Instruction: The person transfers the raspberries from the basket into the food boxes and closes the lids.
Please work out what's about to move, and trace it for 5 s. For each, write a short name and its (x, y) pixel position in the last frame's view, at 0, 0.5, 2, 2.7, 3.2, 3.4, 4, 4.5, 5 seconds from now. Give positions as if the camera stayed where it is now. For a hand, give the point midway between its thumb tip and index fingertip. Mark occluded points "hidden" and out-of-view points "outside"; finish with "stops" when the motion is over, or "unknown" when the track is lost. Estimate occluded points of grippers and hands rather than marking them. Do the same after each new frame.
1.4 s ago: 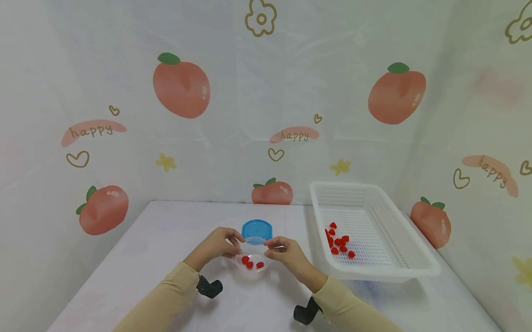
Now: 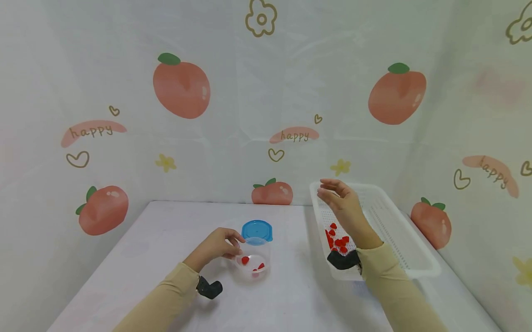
red raspberry: (333, 226) (333, 226) (333, 226) (334, 229) (336, 228) (336, 223) (337, 199) (346, 186) (341, 184)
right hand: (319, 187) (341, 185) (333, 227) (334, 234) (335, 232) (335, 226) (337, 200) (348, 186) (344, 184)

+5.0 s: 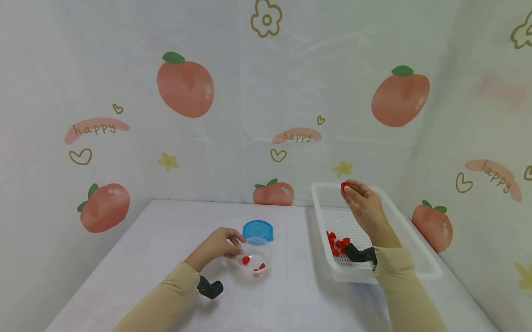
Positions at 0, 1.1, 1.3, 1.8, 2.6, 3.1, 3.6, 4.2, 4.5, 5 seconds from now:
red raspberry: (344, 185) (281, 228) (274, 237) (270, 251) (269, 251) (253, 261) stops
right hand: (346, 185) (279, 229) (271, 239) (266, 251) (265, 253) (266, 253) (266, 251) (279, 226) (300, 206) (335, 185)

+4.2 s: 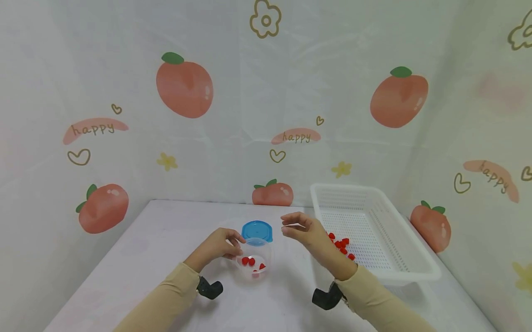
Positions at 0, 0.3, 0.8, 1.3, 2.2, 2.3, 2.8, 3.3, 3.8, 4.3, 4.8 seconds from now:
red raspberry: (346, 241) (346, 241) (346, 241) (346, 241) (346, 241) (346, 241) (345, 241) (348, 239) (345, 216) (338, 200) (316, 199)
right hand: (279, 227) (300, 206) (334, 185) (342, 200) (346, 237) (346, 240) (346, 245) (347, 244) (343, 220) (336, 203) (313, 203)

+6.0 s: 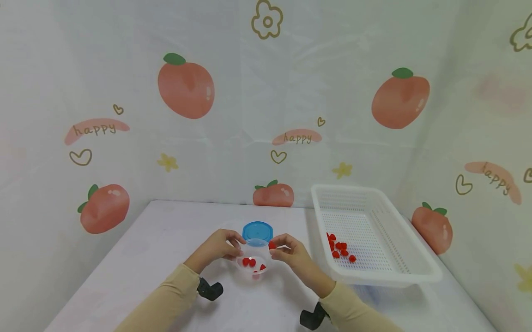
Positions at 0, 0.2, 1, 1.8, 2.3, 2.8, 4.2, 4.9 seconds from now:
red raspberry: (272, 245) (270, 247) (268, 250) (266, 252) (260, 270) stops
right hand: (267, 248) (266, 251) (264, 254) (263, 255) (263, 255) (264, 252) (341, 181) (347, 202)

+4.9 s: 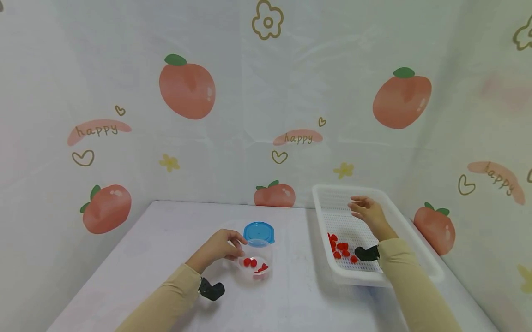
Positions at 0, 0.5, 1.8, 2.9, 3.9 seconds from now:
red raspberry: (345, 246) (345, 246) (344, 246) (346, 223) (343, 190)
right hand: (348, 202) (341, 220) (345, 250) (344, 226) (342, 192)

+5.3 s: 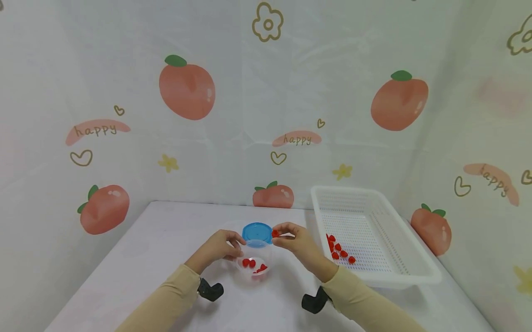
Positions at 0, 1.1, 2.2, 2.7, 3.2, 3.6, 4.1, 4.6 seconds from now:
red raspberry: (275, 233) (268, 246) (254, 258) stops
right hand: (269, 237) (263, 249) (260, 250) (260, 250) (265, 232) (293, 202) (335, 187) (334, 205)

